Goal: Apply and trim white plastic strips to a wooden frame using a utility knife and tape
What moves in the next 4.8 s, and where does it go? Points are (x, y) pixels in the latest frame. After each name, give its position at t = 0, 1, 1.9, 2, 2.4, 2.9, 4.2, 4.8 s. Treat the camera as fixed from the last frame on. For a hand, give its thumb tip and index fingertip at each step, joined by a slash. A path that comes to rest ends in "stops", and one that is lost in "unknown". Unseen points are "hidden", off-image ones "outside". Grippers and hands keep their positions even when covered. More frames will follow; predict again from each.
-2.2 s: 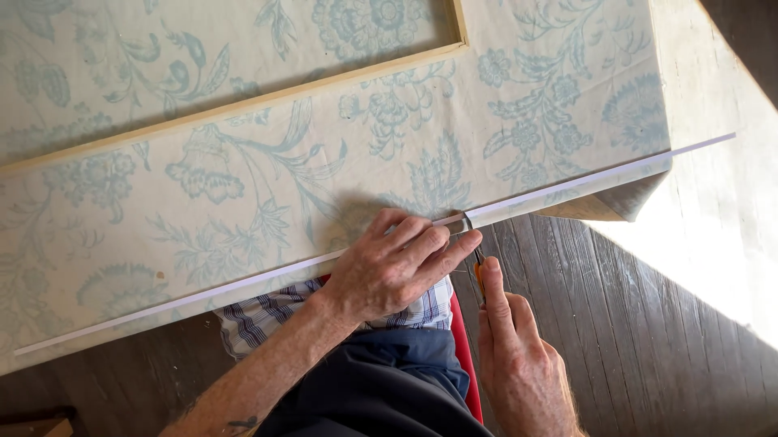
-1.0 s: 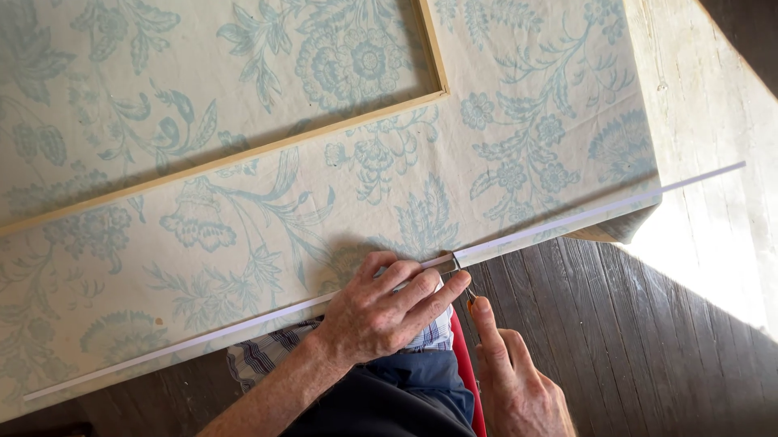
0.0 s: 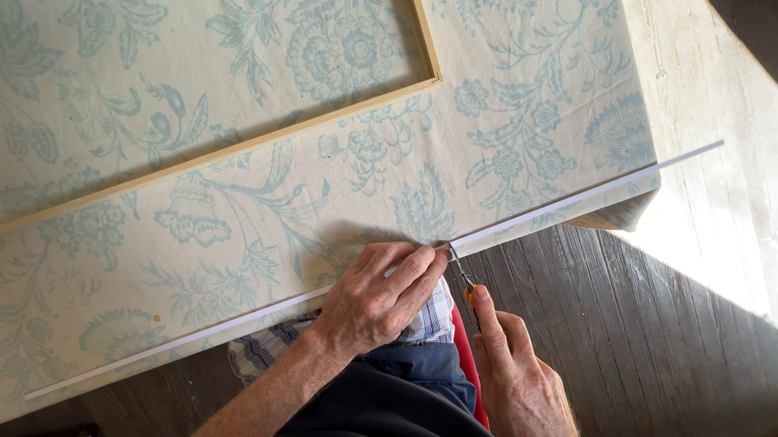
yellow and black utility knife: (469, 296) (469, 295) (466, 291) (465, 292) (466, 295) (473, 302) outside outside
long white plastic strip: (298, 300) (298, 302) (326, 296) (327, 294) (323, 295) (324, 297) (222, 312) (263, 293)
left hand: (433, 265)/(443, 250) (437, 260)/(444, 250) (425, 249)/(477, 237) (424, 250)/(477, 238) (425, 250)/(480, 237) (422, 252)/(484, 235) (336, 255)/(347, 244) (286, 295)/(269, 252)
right hand: (479, 343)/(482, 292) (496, 356)/(483, 293) (495, 367)/(479, 294) (493, 368)/(479, 294) (481, 364)/(481, 293) (475, 359)/(487, 293) outside outside

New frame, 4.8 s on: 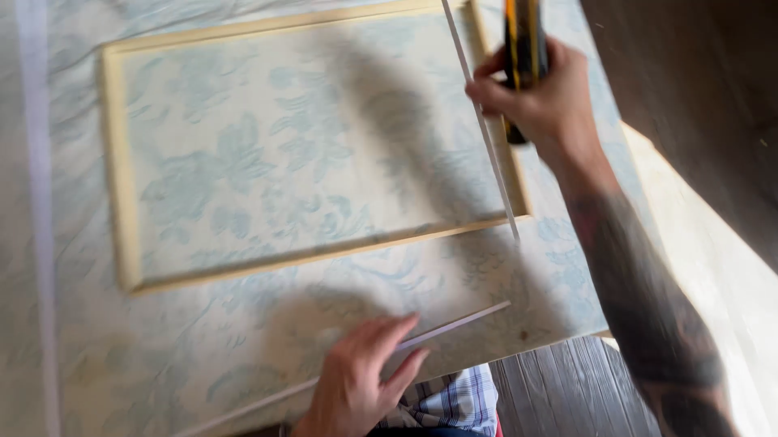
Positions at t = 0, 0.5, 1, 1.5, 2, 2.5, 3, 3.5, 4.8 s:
yellow and black utility knife: (524, 49) (445, 207) (487, 273) (439, 306) (449, 315) (447, 316) (474, 302) (483, 300) (594, 239)
long white plastic strip: (401, 347) (296, 410) (296, 410) (296, 410) (296, 410) (299, 407) (304, 384) (317, 368) (344, 335)
short white plastic strip: (483, 121) (218, 187) outside outside outside stops
left hand: (426, 349)/(418, 313) (230, 322)/(248, 306) outside outside outside/(158, 392) (209, 430)/(211, 419) (210, 390)/(209, 391) (220, 380)/(220, 371) (226, 344)/(218, 332)
right hand: (466, 87)/(487, 68) (380, 235)/(393, 228) (457, 310)/(465, 301) (429, 331)/(429, 307) (435, 343)/(441, 326) (437, 336)/(451, 330) (459, 321)/(473, 311) (467, 319)/(478, 305) (511, 312)/(486, 288)

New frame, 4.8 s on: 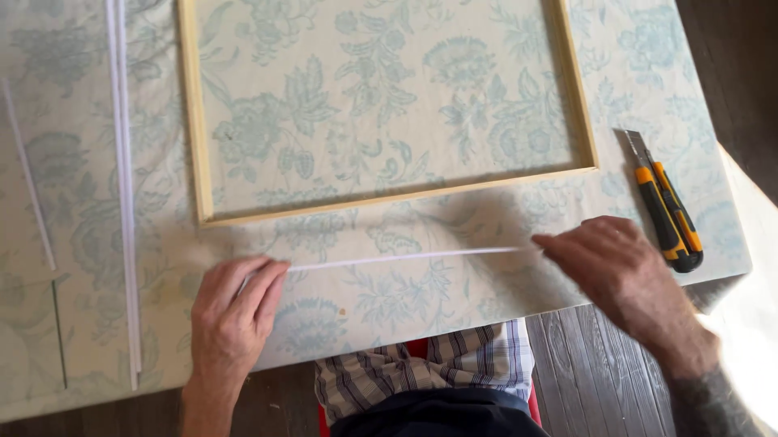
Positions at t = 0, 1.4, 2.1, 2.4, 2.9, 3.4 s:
long white plastic strip: (411, 256) hidden hidden (383, 300) (490, 267) (542, 264)
rectangular wooden frame: (389, 79) (401, 175) (376, 181) stops
left hand: (286, 273)/(280, 259) (196, 291)/(182, 262) (273, 347)/(241, 314) (365, 313)/(376, 297) (459, 301)/(475, 278) (455, 286)/(480, 281)

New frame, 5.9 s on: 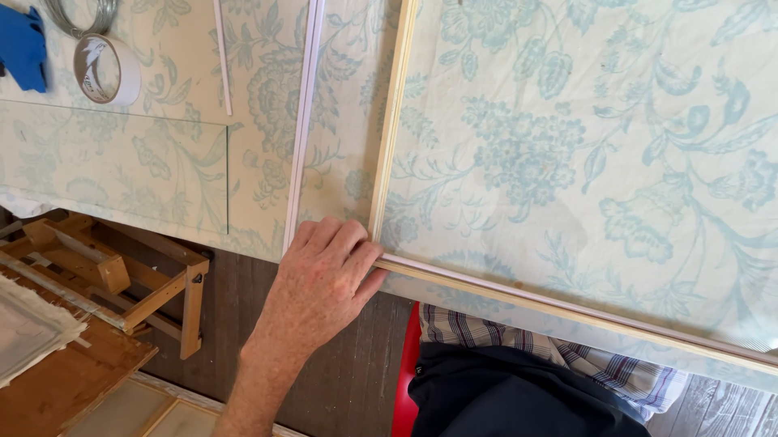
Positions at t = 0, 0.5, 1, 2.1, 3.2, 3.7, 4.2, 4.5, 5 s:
long white plastic strip: (583, 312) (581, 313) (613, 320) (564, 285) (600, 282) (760, 398) (666, 347) outside outside
left hand: (379, 264)/(369, 255) (384, 269)/(372, 258) (384, 275)/(379, 265) (346, 259)/(344, 243) (418, 308)/(421, 297) (692, 381)/(713, 324) outside/(705, 409) outside outside

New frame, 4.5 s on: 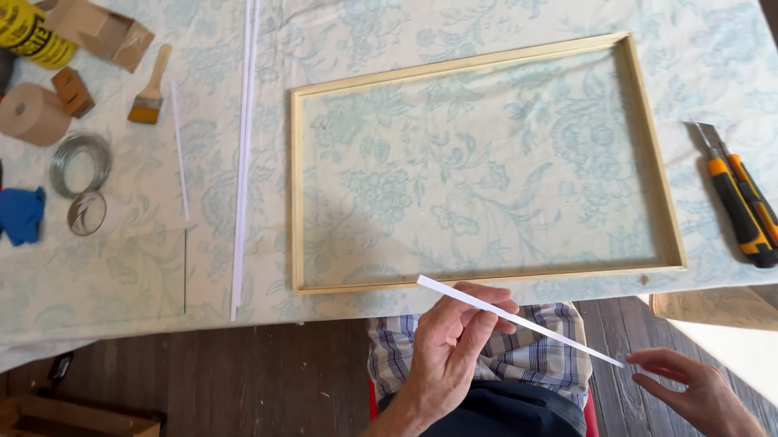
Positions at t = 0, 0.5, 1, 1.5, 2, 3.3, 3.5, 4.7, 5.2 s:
long white plastic strip: (520, 320) (507, 321) (516, 288) (516, 281) (516, 281) (501, 284) (504, 314) (347, 319) hidden
translucent tape backing strip: hidden hidden hidden hidden hidden (521, 289) (539, 304) hidden hidden
left hand: (490, 314)/(509, 299) (545, 349)/(557, 331) (550, 332)/(541, 340) (548, 329)/(541, 332) (552, 328)/(555, 324) (513, 315)/(521, 305) (491, 309)/(498, 298) (190, 282)/(188, 271) unknown
right hand: (635, 382)/(626, 365) (546, 352)/(536, 295) (527, 307)/(549, 281) (526, 292)/(559, 263) (530, 291)/(540, 271) (539, 300)/(532, 288) (550, 322)/(549, 307) unknown

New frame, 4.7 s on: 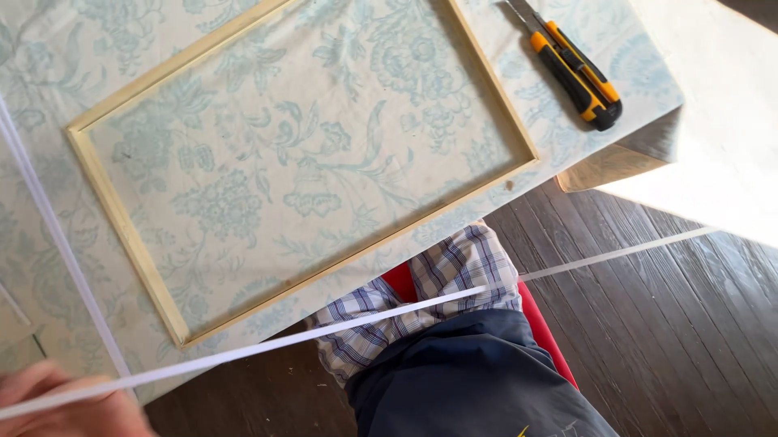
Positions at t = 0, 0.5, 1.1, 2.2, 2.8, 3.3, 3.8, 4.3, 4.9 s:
long white plastic strip: (243, 352) hidden hidden outside (140, 436) (251, 357) (228, 346) (194, 294) (192, 299)
rectangular wooden frame: (298, 152) (298, 152) (298, 152) (298, 152) (298, 152) (298, 152) (237, 137) (219, 86) (239, 86)

